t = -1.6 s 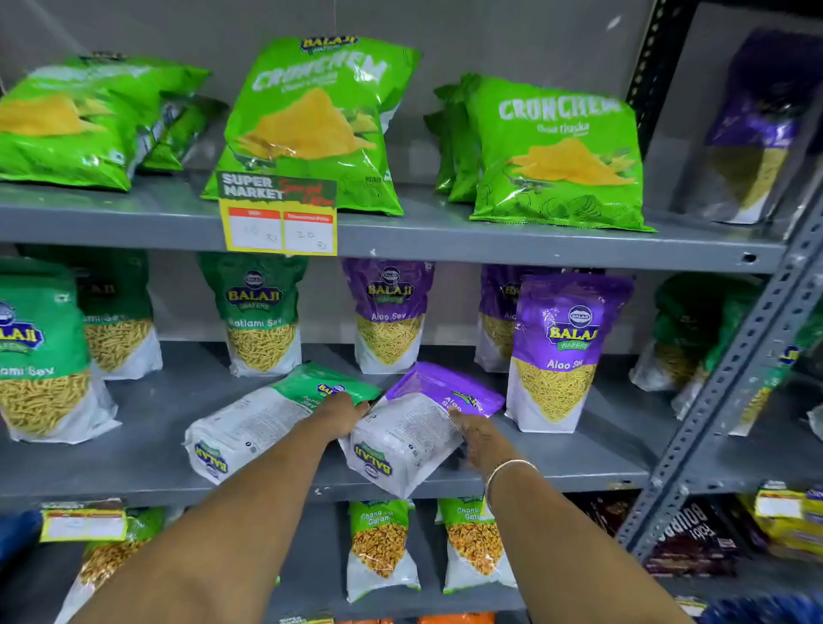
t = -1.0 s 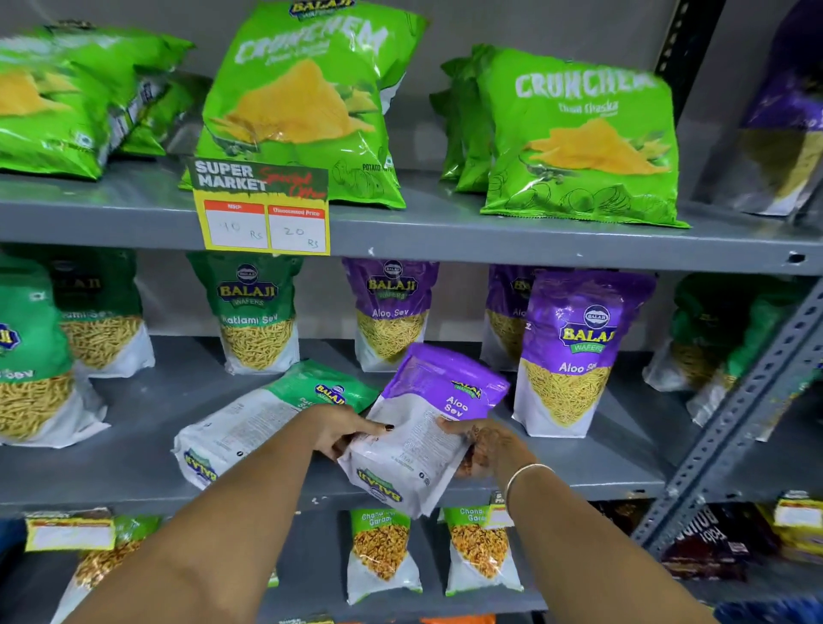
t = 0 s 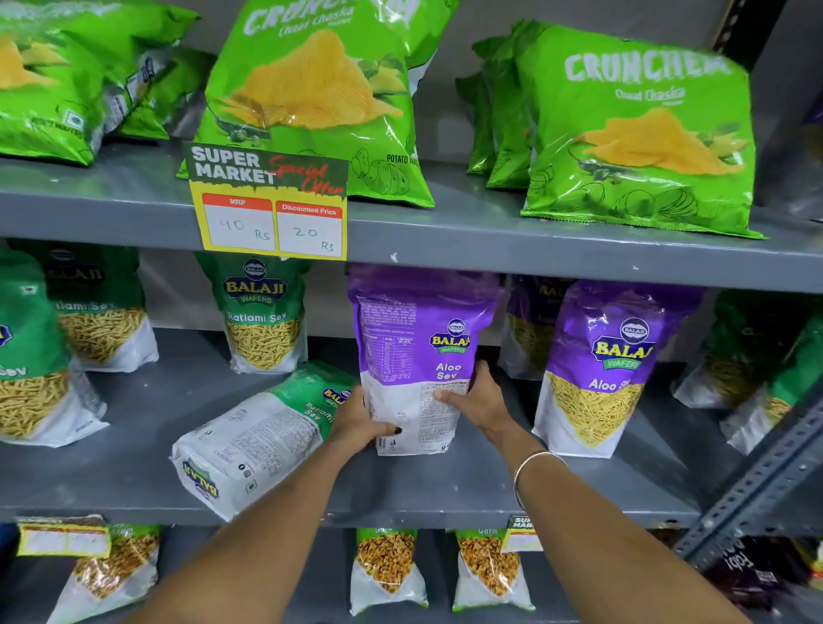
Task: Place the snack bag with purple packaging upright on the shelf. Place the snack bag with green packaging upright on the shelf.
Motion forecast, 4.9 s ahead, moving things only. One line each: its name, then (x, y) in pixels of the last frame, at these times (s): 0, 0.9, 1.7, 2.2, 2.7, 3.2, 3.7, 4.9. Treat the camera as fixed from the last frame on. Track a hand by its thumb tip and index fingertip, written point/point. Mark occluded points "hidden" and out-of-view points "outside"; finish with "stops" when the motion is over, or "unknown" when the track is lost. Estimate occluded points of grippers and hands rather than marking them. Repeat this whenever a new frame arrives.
purple Aloo Sev snack bag: (419, 363) (432, 369) (437, 361) (431, 363) (442, 362) stops
green Ratlami Sev snack bag: (261, 437) (261, 437) (261, 437) (261, 437) (283, 440) (244, 440) (198, 447) (231, 359)
left hand: (400, 435)/(378, 397) (402, 430)/(380, 375) (414, 417)/(388, 377) (406, 418)/(380, 379) (265, 391)/(254, 391) (234, 432)/(227, 448) (195, 438)/(179, 447) (189, 415)/(192, 405)
right hand: (433, 394)/(461, 374) (436, 440)/(450, 401) (455, 430)/(453, 398) (442, 430)/(443, 403) (363, 452)/(388, 479) (262, 444)/(272, 446) (230, 459)/(247, 451) (268, 418)/(292, 400)

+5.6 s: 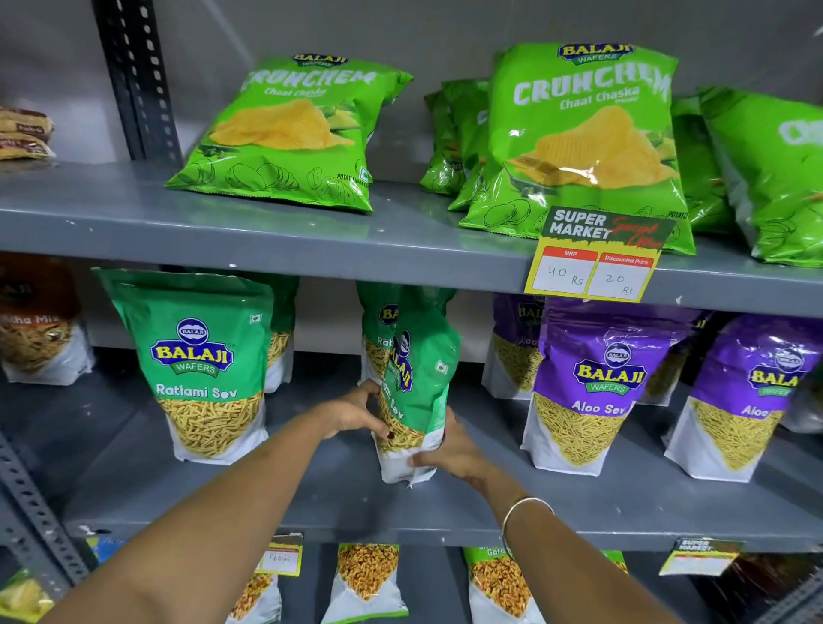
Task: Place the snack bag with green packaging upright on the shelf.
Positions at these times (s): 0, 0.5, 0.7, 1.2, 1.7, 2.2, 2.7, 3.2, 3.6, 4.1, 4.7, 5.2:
green Ratlami Sev snack bag: (417, 392) (417, 379) (418, 378) (418, 377) (423, 377) (423, 377) (423, 377) (423, 377) (423, 377) (423, 377) (423, 377) (416, 375)
green Ratlami Sev snack bag: (198, 365) (198, 365) (198, 365) (198, 365) (198, 365) (227, 364) (200, 390) (183, 403) (191, 403) (185, 405) (160, 408) (160, 408)
left hand: (383, 440)/(380, 400) (388, 428)/(371, 387) (388, 430)/(371, 393) (385, 432)/(366, 409) (203, 450)/(174, 442) (190, 442)/(189, 403) (164, 478)/(162, 428) (153, 498)/(154, 439) (167, 493)/(164, 442) (168, 494)/(168, 438) (181, 501)/(164, 435) (398, 456)/(364, 413)
right hand: (404, 472)/(424, 421) (441, 443)/(452, 413) (428, 449)/(433, 415) (416, 445)/(433, 432) (303, 457)/(323, 464) (213, 443)/(250, 397) (192, 478)/(236, 433) (179, 493)/(230, 439) (191, 490)/(240, 438) (188, 488)/(241, 439) (305, 479)/(352, 451) (433, 449)/(449, 412)

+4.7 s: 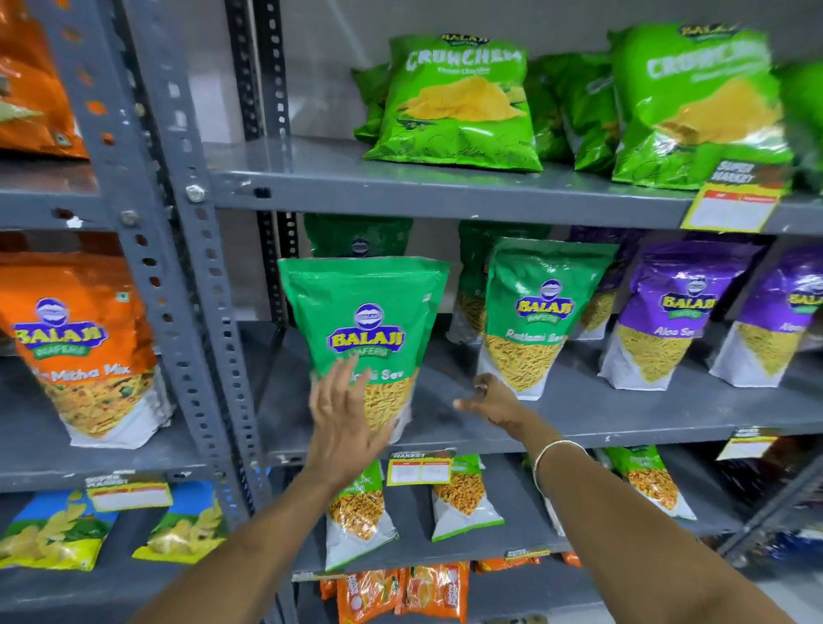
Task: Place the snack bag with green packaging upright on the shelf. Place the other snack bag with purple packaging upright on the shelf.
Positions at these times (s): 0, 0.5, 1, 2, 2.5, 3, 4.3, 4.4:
purple Aloo Sev snack bag: (671, 316) (671, 316) (671, 316) (671, 316) (671, 316) (671, 316) (700, 342) (702, 343)
green Ratlami Sev snack bag: (538, 316) (524, 317) (535, 337) (541, 343) (533, 347) stops
left hand: (409, 412)/(379, 365) (523, 381)/(477, 354) (533, 400)/(486, 382) (532, 408)/(495, 381) (575, 395)/(528, 359) (648, 375)/(588, 339) (683, 399)/(637, 380) (684, 397)/(639, 380)
right hand: (459, 403)/(482, 382) (542, 377)/(542, 349) (553, 392)/(548, 363) (560, 401)/(556, 369) (603, 395)/(609, 378) (672, 371)/(671, 350) (708, 400)/(688, 374) (707, 400)/(689, 376)

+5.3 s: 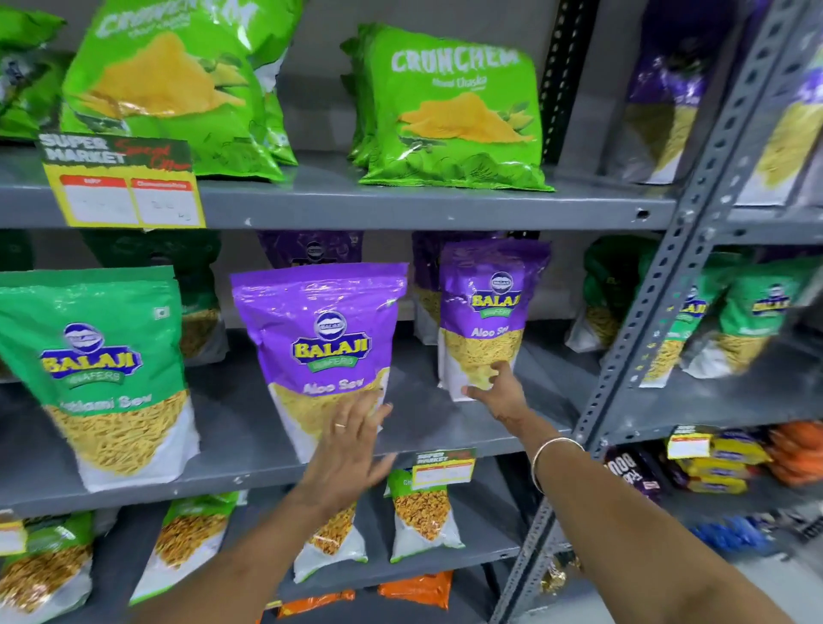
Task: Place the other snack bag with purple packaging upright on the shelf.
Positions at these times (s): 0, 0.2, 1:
purple Aloo Sev snack bag: (489, 319) (489, 319) (495, 335)
left hand: (400, 446)/(387, 404) (457, 407)/(431, 365) (486, 401)/(455, 391)
right hand: (460, 392)/(491, 370) (504, 373)/(528, 351) (514, 394)/(514, 369)

